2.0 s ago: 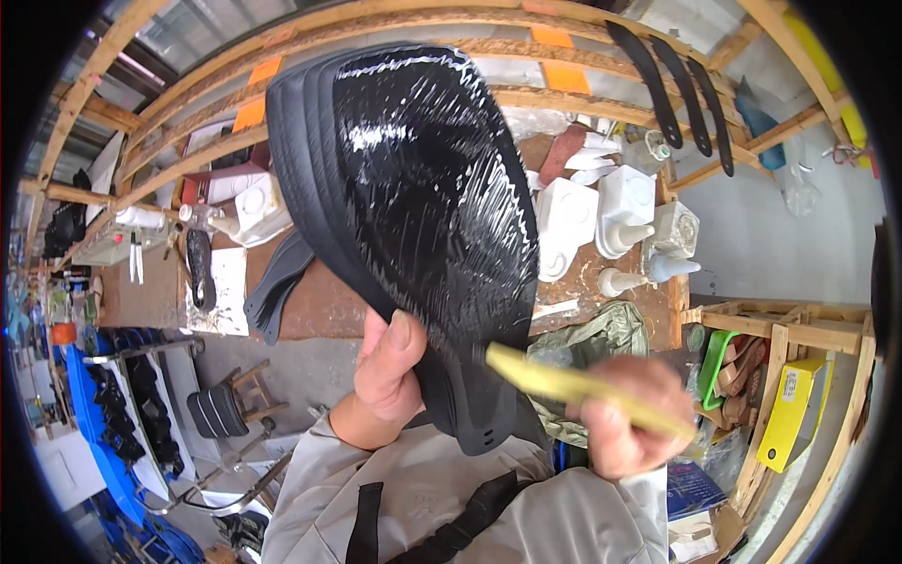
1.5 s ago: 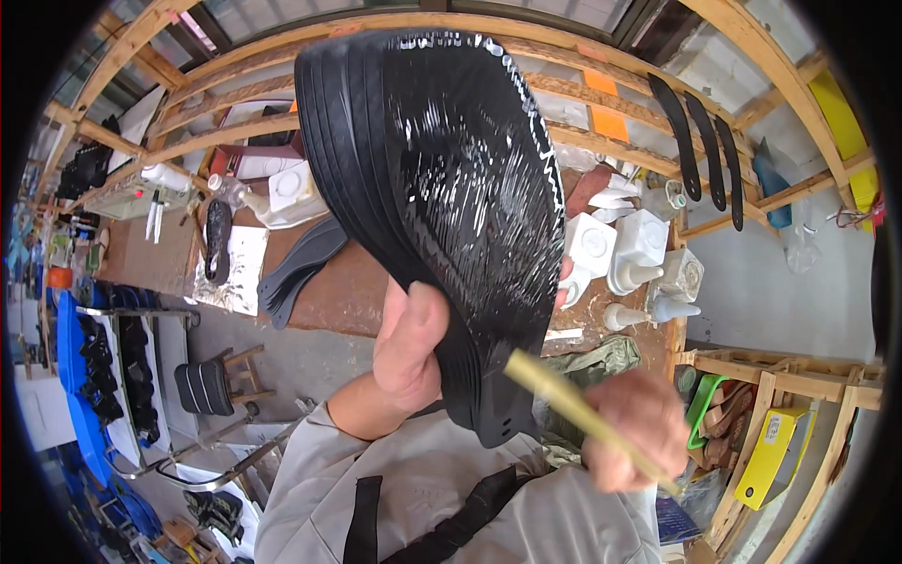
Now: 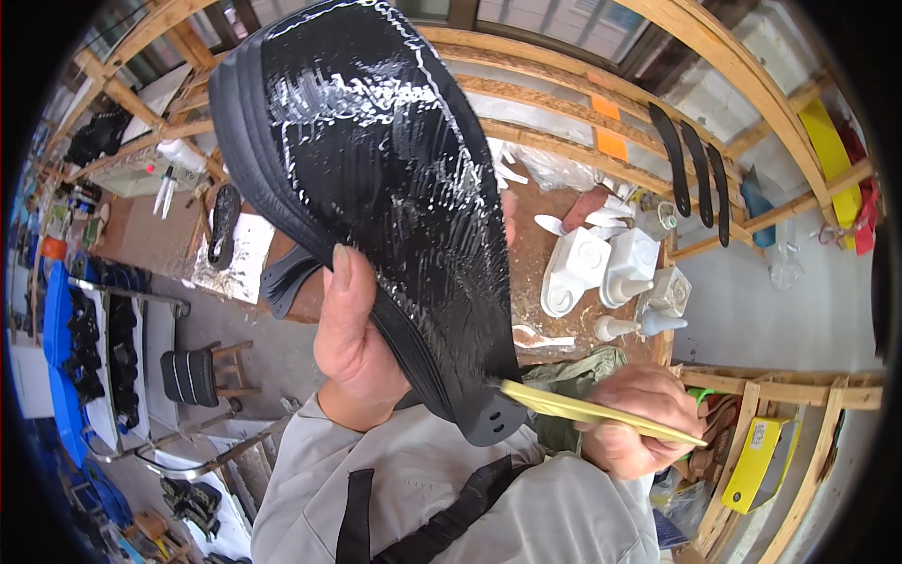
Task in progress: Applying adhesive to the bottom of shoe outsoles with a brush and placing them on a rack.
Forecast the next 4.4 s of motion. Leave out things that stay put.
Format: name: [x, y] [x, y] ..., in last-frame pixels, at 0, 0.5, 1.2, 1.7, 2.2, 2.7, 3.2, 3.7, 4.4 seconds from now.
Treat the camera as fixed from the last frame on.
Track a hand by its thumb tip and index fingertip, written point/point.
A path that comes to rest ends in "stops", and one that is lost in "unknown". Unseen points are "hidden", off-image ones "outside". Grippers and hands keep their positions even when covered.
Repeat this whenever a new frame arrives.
stack of black outsoles: [366, 233] [390, 252] [471, 237] [492, 236] [518, 233] [448, 213] [427, 264] [439, 265] [445, 274]
yellow glue brush: [592, 412] [649, 340] [572, 320] [582, 312] [637, 293] [580, 450] [555, 487] [612, 480] [645, 434]
black outsole: [409, 219] [441, 237] [484, 243] [502, 243] [554, 240] [495, 209] [466, 257] [476, 266] [486, 269]
left hand: [324, 255]/[419, 158] [367, 284]/[441, 186] [447, 220]/[484, 202] [490, 228]/[500, 221] [527, 241]/[549, 217] [418, 207]/[496, 161] [372, 193]/[466, 141] [365, 203]/[461, 134] [353, 238]/[477, 151]
right hand: [584, 421]/[604, 399] [621, 370]/[647, 333] [569, 319]/[569, 315] [590, 311]/[583, 314] [628, 311]/[640, 285] [583, 464]/[589, 446] [578, 487]/[570, 490] [615, 485]/[622, 480] [626, 471]/[644, 431]

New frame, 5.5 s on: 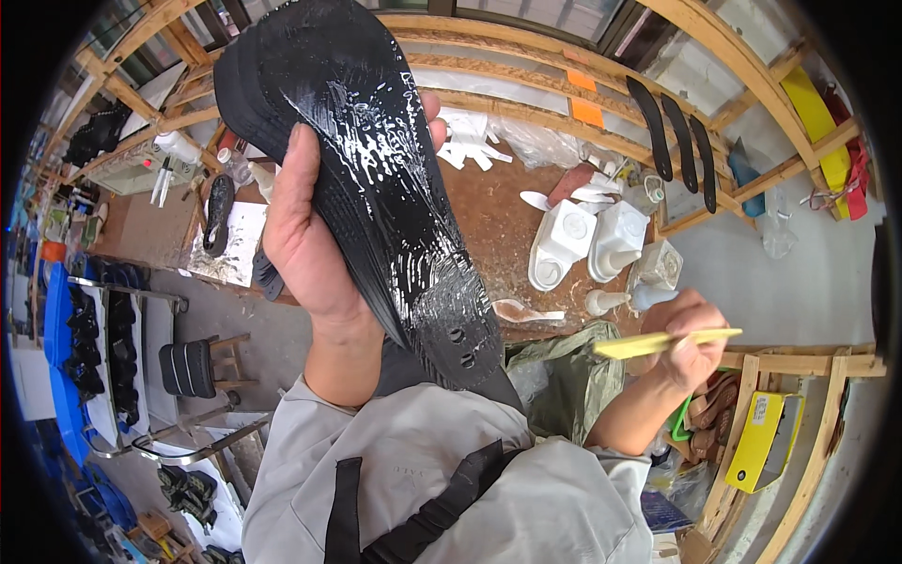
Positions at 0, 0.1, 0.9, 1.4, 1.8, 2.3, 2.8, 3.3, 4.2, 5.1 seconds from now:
stack of black outsoles: [352, 190] [355, 184] [358, 157] [405, 121] [439, 97] [478, 119] [539, 97] [471, 197] [499, 272] [526, 229]
yellow glue brush: [660, 341] [640, 327] [566, 292] [607, 263] [627, 259] [637, 275] [643, 182] [600, 273] [562, 275] [636, 227]
black outsole: [388, 190] [390, 184] [393, 132] [438, 105] [465, 86] [514, 90] [624, 109] [613, 114] stops
black outsole: hidden hidden hidden hidden hidden hidden [549, 104] [477, 206] [505, 284] [545, 252]
left hand: [290, 135]/[373, 85] [293, 129]/[365, 83] [336, 112]/[364, 78] [385, 80]/[393, 49] [441, 72]/[435, 49] [499, 101]/[491, 77] [547, 86]/[547, 85] [461, 185]/[486, 200] [500, 270]/[507, 278] [517, 259]/[541, 257]
right hand: [674, 347]/[662, 337] [645, 311]/[635, 300] [495, 319]/[518, 261] [560, 279]/[566, 223] [582, 269]/[589, 220] [582, 268]/[605, 239] [615, 173]/[632, 178] [602, 259]/[595, 259] [566, 274]/[564, 273] [627, 240]/[631, 227]

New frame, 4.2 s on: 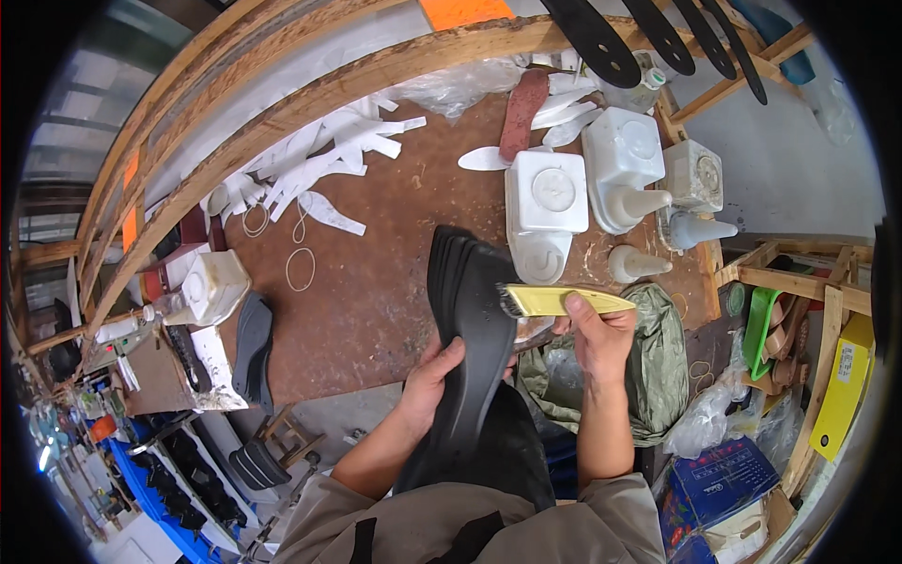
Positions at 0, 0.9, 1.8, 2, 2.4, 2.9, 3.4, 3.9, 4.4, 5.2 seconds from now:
stack of black outsoles: [465, 331] [423, 394] [377, 368] [395, 382] [391, 429] [341, 366] [300, 373] [307, 383] [272, 399] [223, 435]
yellow glue brush: [561, 300] [697, 396] outside [750, 437] outside [433, 542] outside [677, 479] outside outside
black outsole: [479, 345] [479, 427] [434, 406] [460, 419] [456, 469] [414, 395] [361, 391] [382, 419] [323, 413] [269, 445]
left hand: [461, 339]/[484, 324] [414, 500]/[482, 408] [371, 483]/[406, 388] [386, 497]/[418, 391] [399, 531]/[447, 426] [246, 452]/[343, 373] [310, 466]/[327, 347] [320, 498]/[355, 375] [261, 459]/[287, 381] [224, 477]/[222, 405]
right hand: [567, 298]/[564, 293] [665, 441]/[680, 404] outside [759, 469]/[769, 417] outside outside outside [654, 542]/[686, 471] outside outside

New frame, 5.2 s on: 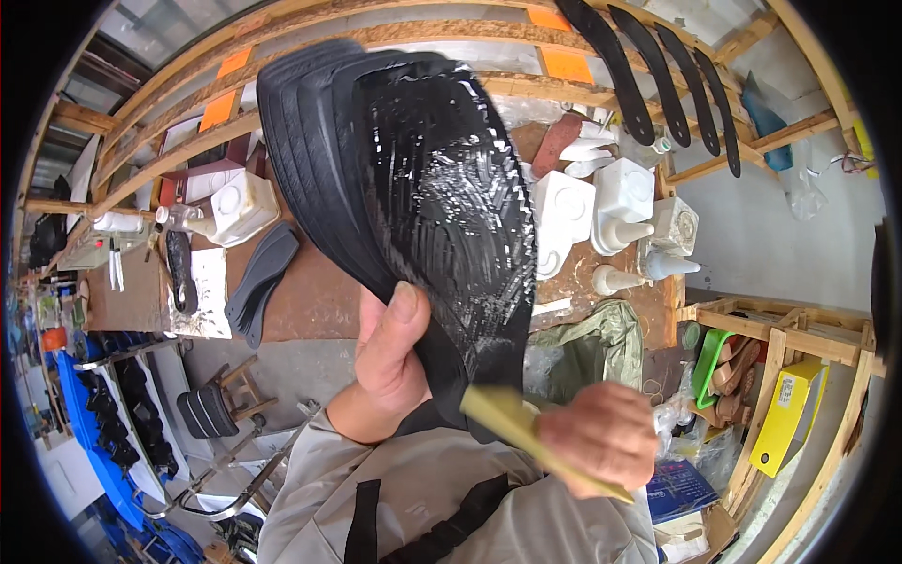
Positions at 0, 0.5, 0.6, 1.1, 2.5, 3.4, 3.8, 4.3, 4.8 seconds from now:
stack of black outsoles: [402, 240] [422, 233] [424, 237] [443, 230] [380, 225] [445, 217] [459, 221] [482, 231] [406, 249]
yellow glue brush: [538, 440] [559, 281] [558, 281] [566, 284] [678, 367] [569, 286] [555, 280] [615, 221] [600, 409]
black outsole: [454, 247] [436, 241] [437, 243] [459, 238] [425, 219] [462, 225] [474, 229] [516, 233] [460, 236]
left hand: [367, 285]/[416, 216] [409, 239]/[439, 219] [410, 238]/[439, 223] [430, 233]/[462, 223] [329, 312]/[437, 192] [418, 234]/[469, 204] [447, 225]/[469, 206] [479, 258]/[507, 223] [379, 288]/[477, 196]
right hand: [555, 455]/[556, 440] [559, 281]/[560, 275] [554, 281]/[556, 275] [574, 279]/[567, 278] [660, 392]/[663, 365] [567, 286]/[567, 281] [552, 279]/[551, 277] [615, 232]/[605, 217] [599, 423]/[617, 395]

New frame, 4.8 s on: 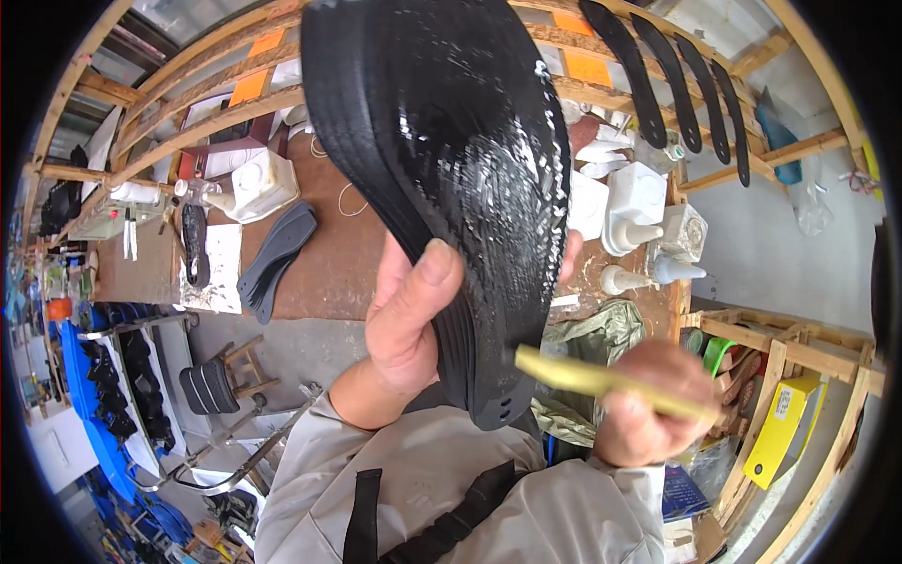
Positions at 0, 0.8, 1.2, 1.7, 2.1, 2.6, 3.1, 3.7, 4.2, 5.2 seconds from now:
stack of black outsoles: [444, 211] [315, 280] [330, 285] [259, 374] [236, 362] [263, 341] [214, 345] [195, 364] [237, 271] [250, 118]
yellow glue brush: [606, 382] [523, 515] [581, 500] [685, 422] [620, 499] [588, 490] [565, 520] [623, 414] [673, 358] [517, 328]
black outsole: [493, 204] [401, 217] [407, 224] [350, 245] [344, 243] [344, 252] [287, 257] [299, 266] [281, 238] [367, 83]
left hand: [420, 239]/[508, 175] [217, 228]/[324, 105] [215, 226]/[336, 110] [186, 401]/[290, 204] [147, 352]/[197, 194] [136, 293]/[202, 149] [127, 319]/[149, 179] [210, 409]/[200, 311] [174, 212]/[212, 145] [234, 75]/[258, 30]
right hand: [605, 395]/[622, 369] [547, 517]/[534, 531] [596, 503]/[593, 511] [686, 446]/[704, 415] [628, 503]/[629, 513] [601, 495]/[601, 505] [588, 523]/[584, 526] [679, 418]/[681, 365] [719, 309]/[723, 259] [440, 316]/[475, 234]

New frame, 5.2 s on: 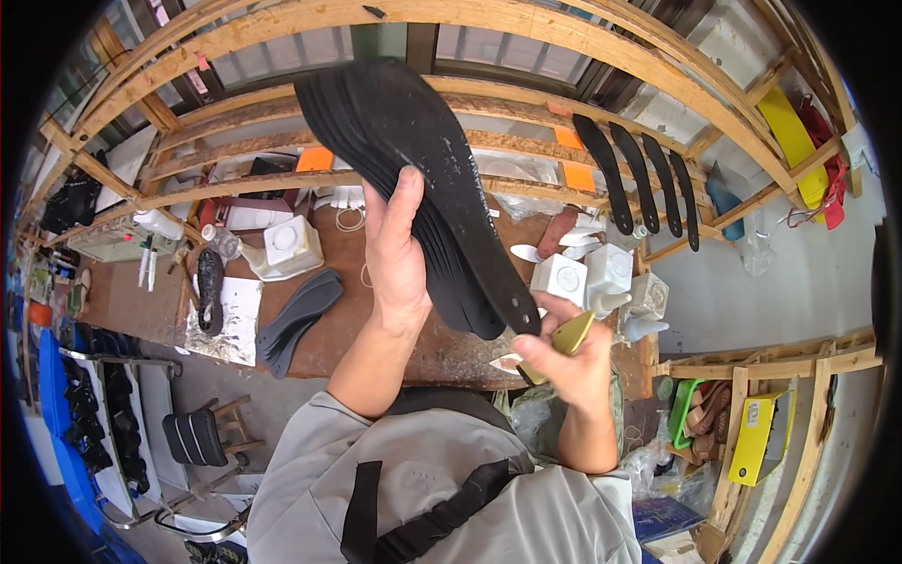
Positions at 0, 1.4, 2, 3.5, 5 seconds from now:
stack of black outsoles: [409, 204] [473, 320] [490, 349] [543, 332] [524, 301]
yellow glue brush: [558, 345] [562, 344] [557, 342] [626, 342] [572, 378]
black outsole: [451, 190] [559, 166] stops
left hand: [410, 173]/[413, 140] [455, 306]/[484, 315] [487, 332]/[500, 345] [535, 369]/[552, 345] [455, 318]/[532, 292]
right hand: [514, 342]/[529, 295] [563, 343]/[562, 340] [559, 342]/[556, 341] [647, 334]/[646, 328] [573, 411]/[569, 390]

